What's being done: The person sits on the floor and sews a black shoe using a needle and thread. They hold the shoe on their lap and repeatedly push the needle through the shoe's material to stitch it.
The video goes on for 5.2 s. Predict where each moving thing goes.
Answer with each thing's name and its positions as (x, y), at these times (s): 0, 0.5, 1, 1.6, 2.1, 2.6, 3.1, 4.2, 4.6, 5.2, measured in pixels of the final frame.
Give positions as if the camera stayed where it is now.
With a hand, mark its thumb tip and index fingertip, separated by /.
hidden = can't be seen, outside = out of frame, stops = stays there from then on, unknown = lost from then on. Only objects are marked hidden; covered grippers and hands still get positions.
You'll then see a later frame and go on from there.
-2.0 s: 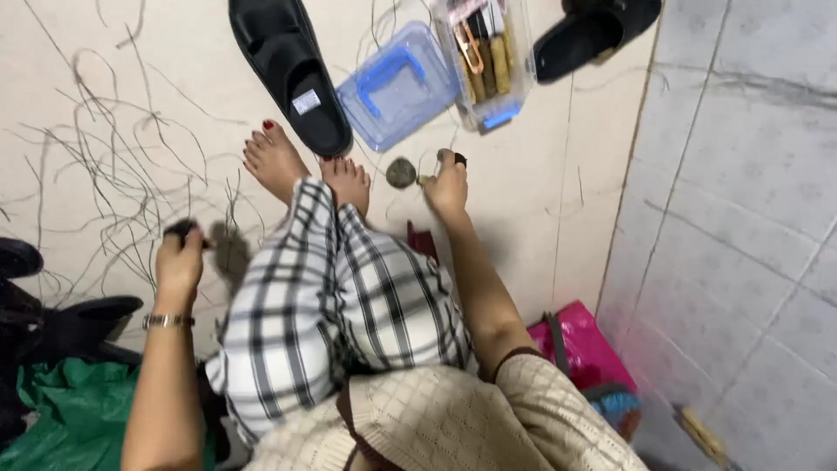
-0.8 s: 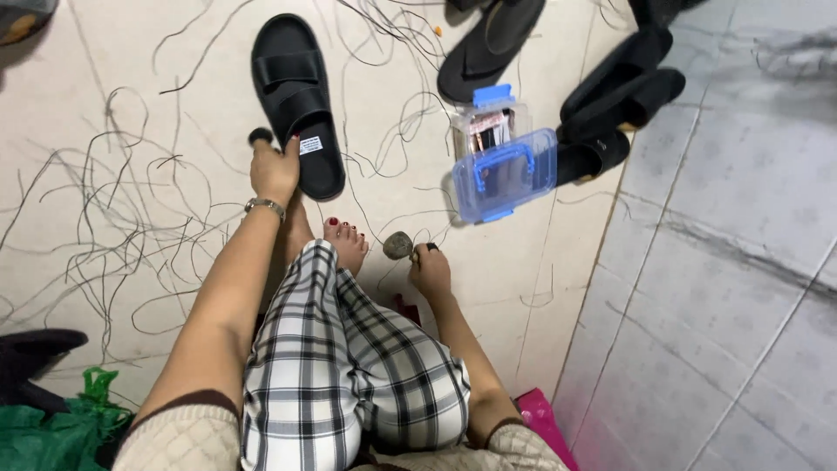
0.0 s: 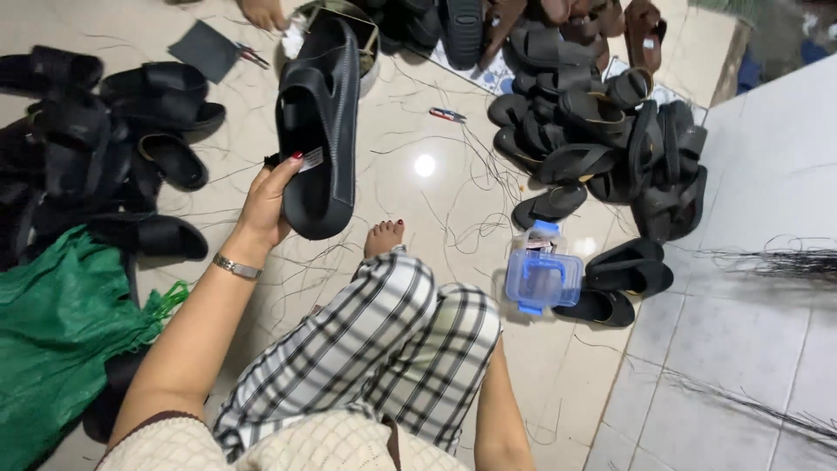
black slide sandal with white stitching: (318, 128) (339, 212) (345, 210) (357, 231) (370, 233) (370, 233) (390, 235) (398, 237) stops
left hand: (297, 158)/(301, 161) (325, 286)/(298, 245) (346, 288)/(319, 263) (364, 302)/(336, 247) (253, 253)/(229, 223) (310, 247)/(303, 222) (371, 364)/(353, 294) (378, 337)/(344, 315) stops
right hand: (491, 288)/(493, 283) (476, 273)/(490, 249) (352, 247)/(361, 225) (378, 284)/(364, 245) (471, 273)/(476, 259) (475, 260)/(483, 241) (426, 343)/(409, 315) (415, 344)/(396, 321) (425, 343)/(397, 316) (420, 334)/(390, 317)

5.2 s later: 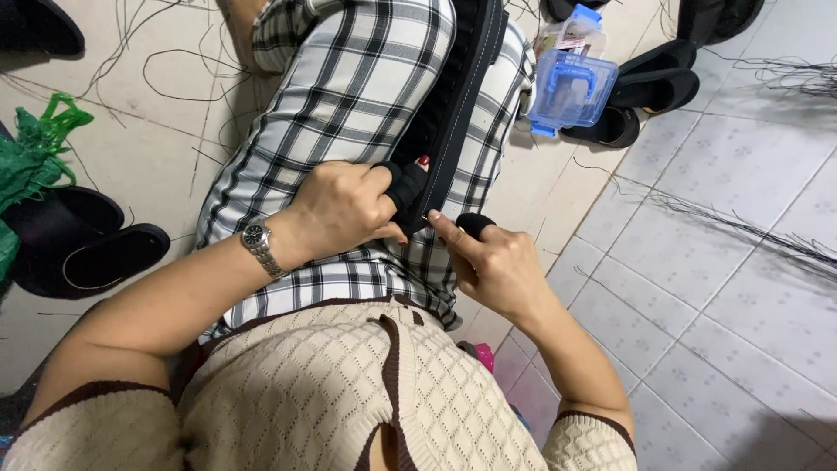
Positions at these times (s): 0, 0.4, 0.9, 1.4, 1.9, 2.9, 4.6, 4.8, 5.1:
black slide sandal with white stitching: (451, 111) (454, 110) (451, 107) (464, 115) (464, 115) (467, 95) (493, 126) stops
wooden-handled sewing awl: hidden hidden hidden (430, 260) (465, 261) (516, 263) (682, 360) (675, 357) (652, 316)
strand of dark sewing thread: hidden hidden hidden hidden hidden (464, 240) (579, 272) (607, 301) (552, 262)
left hand: (399, 233)/(368, 207) (402, 230)/(368, 208) (406, 214)/(367, 195) (309, 252)/(376, 235) (339, 283)/(350, 274) (429, 244)/(400, 159) unknown
right hand: (459, 242)/(429, 216) (456, 231)/(428, 216) (437, 214)/(426, 200) (372, 235)/(369, 202) (427, 227)/(419, 206) (498, 271)/(500, 244) (682, 343)/(684, 342) (668, 338)/(673, 338) (644, 313)/(677, 288)

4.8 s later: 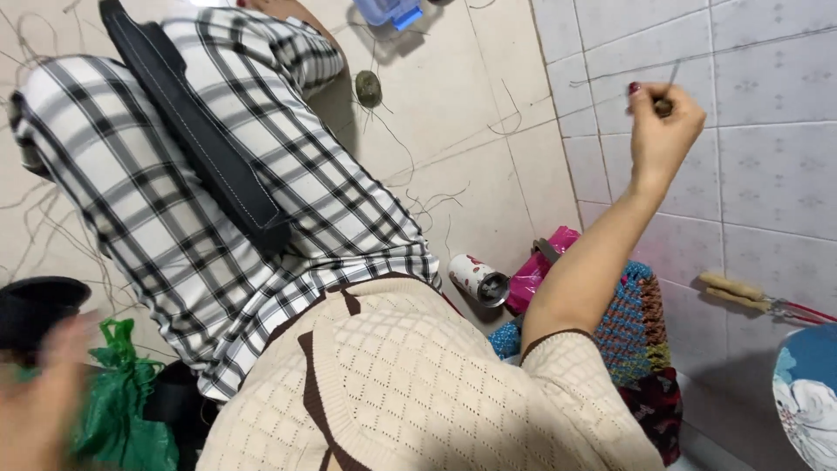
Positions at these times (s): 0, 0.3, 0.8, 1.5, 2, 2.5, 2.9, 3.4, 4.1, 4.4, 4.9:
black slide sandal with white stitching: (196, 127) (196, 127) (196, 127) (214, 149) (202, 147) (187, 150) (165, 148) (165, 148) (203, 145) (187, 159) (185, 163)
wooden-handled sewing awl: (664, 103) (553, 108) (333, 215) (313, 216) (311, 223) (300, 223) (290, 222) (274, 229) (306, 227) (323, 226) (329, 232)
strand of dark sewing thread: (504, 137) (395, 166) (257, 246) (267, 252) hidden hidden hidden (244, 264) (267, 251) (278, 244) (285, 245)
left hand: (132, 308)/(74, 312) (225, 265)/(215, 230) (243, 276)/(154, 203) (295, 266)/(219, 188) (283, 260)/(224, 196) (279, 264)/(230, 214) (240, 270)/(221, 267) (233, 308)/(232, 305) (294, 253)/(264, 274) (298, 269)/(229, 241) (310, 246)/(249, 246)
right hand: (641, 94)/(644, 89) (546, 112)/(545, 60) (336, 236)/(289, 219) (327, 225)/(274, 225) (329, 231)/(284, 230) (317, 240)/(279, 238) (297, 224)/(285, 212) (291, 230)/(278, 222) (317, 232)/(267, 235) (300, 254)/(284, 227) (324, 257)/(326, 254)

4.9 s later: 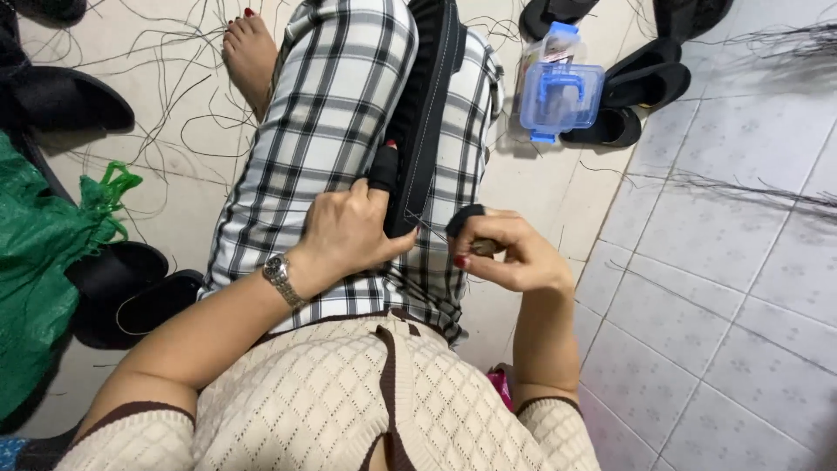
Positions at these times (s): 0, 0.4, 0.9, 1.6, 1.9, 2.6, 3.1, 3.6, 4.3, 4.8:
black slide sandal with white stitching: (418, 111) (421, 112) (447, 111) (447, 111) (447, 111) (447, 111) (447, 111) (429, 120) (411, 126) (425, 125)
wooden-handled sewing awl: (479, 246) (424, 228) (754, 325) (488, 234) (477, 204) (468, 205) (458, 213) (448, 220) stops
strand of dark sewing thread: (429, 226) (410, 217) (536, 220) (420, 220) (403, 211) (411, 219) (378, 222) (385, 214) hidden hidden
left hand: (418, 235)/(373, 197) (399, 235)/(367, 187) (160, 138)/(142, 109) (397, 225)/(400, 194) (362, 242)/(317, 254) (345, 281)/(306, 294) (232, 188)/(171, 214) (387, 238)/(401, 152) (79, 125)/(4, 89) (386, 241)/(399, 150)
right hand: (458, 261)/(460, 259) (439, 225)/(432, 217) (732, 291)/(761, 281) (453, 235)/(447, 241) (445, 195)/(437, 200) (445, 189)/(436, 197) (464, 242)/(446, 209) (439, 231)/(416, 212) (461, 249)/(446, 221) (442, 237)/(418, 214)

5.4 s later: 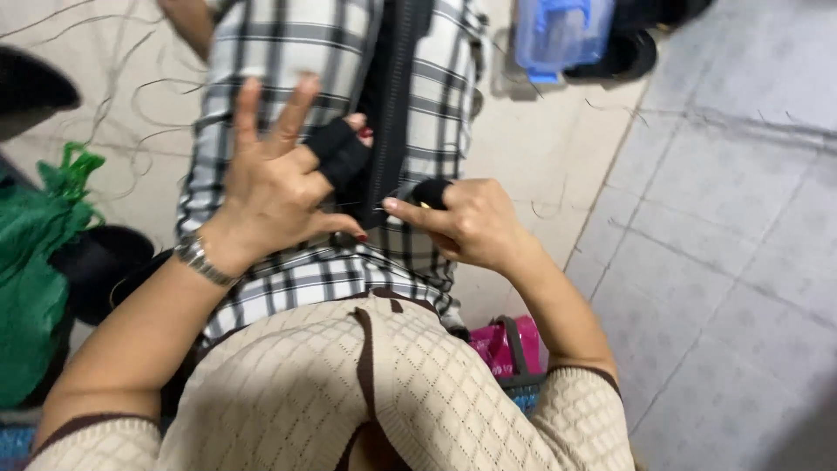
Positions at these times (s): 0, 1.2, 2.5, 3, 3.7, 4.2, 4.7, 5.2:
black slide sandal with white stitching: (386, 105) (396, 96) (391, 93) (388, 93) (406, 98) (408, 109) (407, 93) (411, 98)
wooden-handled sewing awl: (425, 207) (427, 208) hidden hidden (451, 216) (441, 212) (429, 210) (419, 199)
left hand: (376, 216)/(373, 136) (356, 221)/(373, 127) (368, 199)/(354, 117) (372, 196)/(359, 116) (358, 247)/(350, 141) (366, 241)/(384, 127) (367, 223)/(383, 133) (345, 236)/(338, 226)
right hand: (433, 217)/(390, 200) (425, 220)/(394, 203) (405, 205)/(371, 200) (400, 213)/(370, 200) (441, 226)/(414, 197) (437, 225)/(404, 200) (431, 229)/(397, 194) (432, 208)/(428, 186)

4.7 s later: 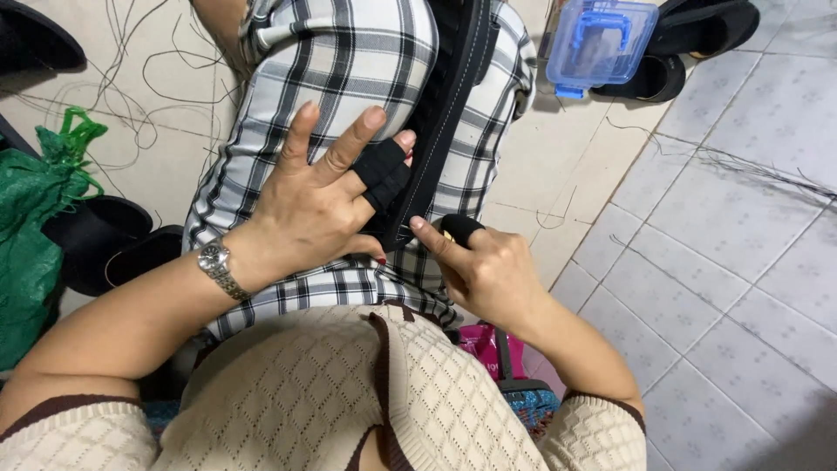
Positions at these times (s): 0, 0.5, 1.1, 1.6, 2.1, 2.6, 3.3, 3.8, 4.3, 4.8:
black slide sandal with white stitching: (441, 120) (445, 126) (431, 108) (445, 136) (452, 136) (452, 136) (452, 136) (452, 136) (433, 135) (437, 132)
wooden-handled sewing awl: (447, 237) (442, 230) (465, 252) (486, 271) (436, 256) (592, 262) (486, 204) (467, 240) (461, 238) hidden
strand of dark sewing thread: hidden (389, 244) (408, 245) (424, 246) (409, 245) (437, 216) (419, 225) (398, 235) (398, 235) hidden
left hand: (382, 242)/(411, 157) (363, 262)/(357, 251) (398, 258)/(374, 233) (407, 270)/(380, 200) (397, 261)/(384, 206) (308, 203)/(254, 214) (352, 273)/(316, 287) (368, 264)/(367, 152) (383, 256)/(411, 147) (396, 238)/(384, 188)
right hand: (447, 255)/(417, 219) (453, 240)/(452, 219) (440, 248)/(417, 226) (440, 274)/(442, 268) (460, 233)/(453, 229) (581, 258)/(595, 227) (457, 182)/(456, 189) (452, 249)/(430, 222) (457, 252)/(424, 218) (444, 246)/(435, 222)

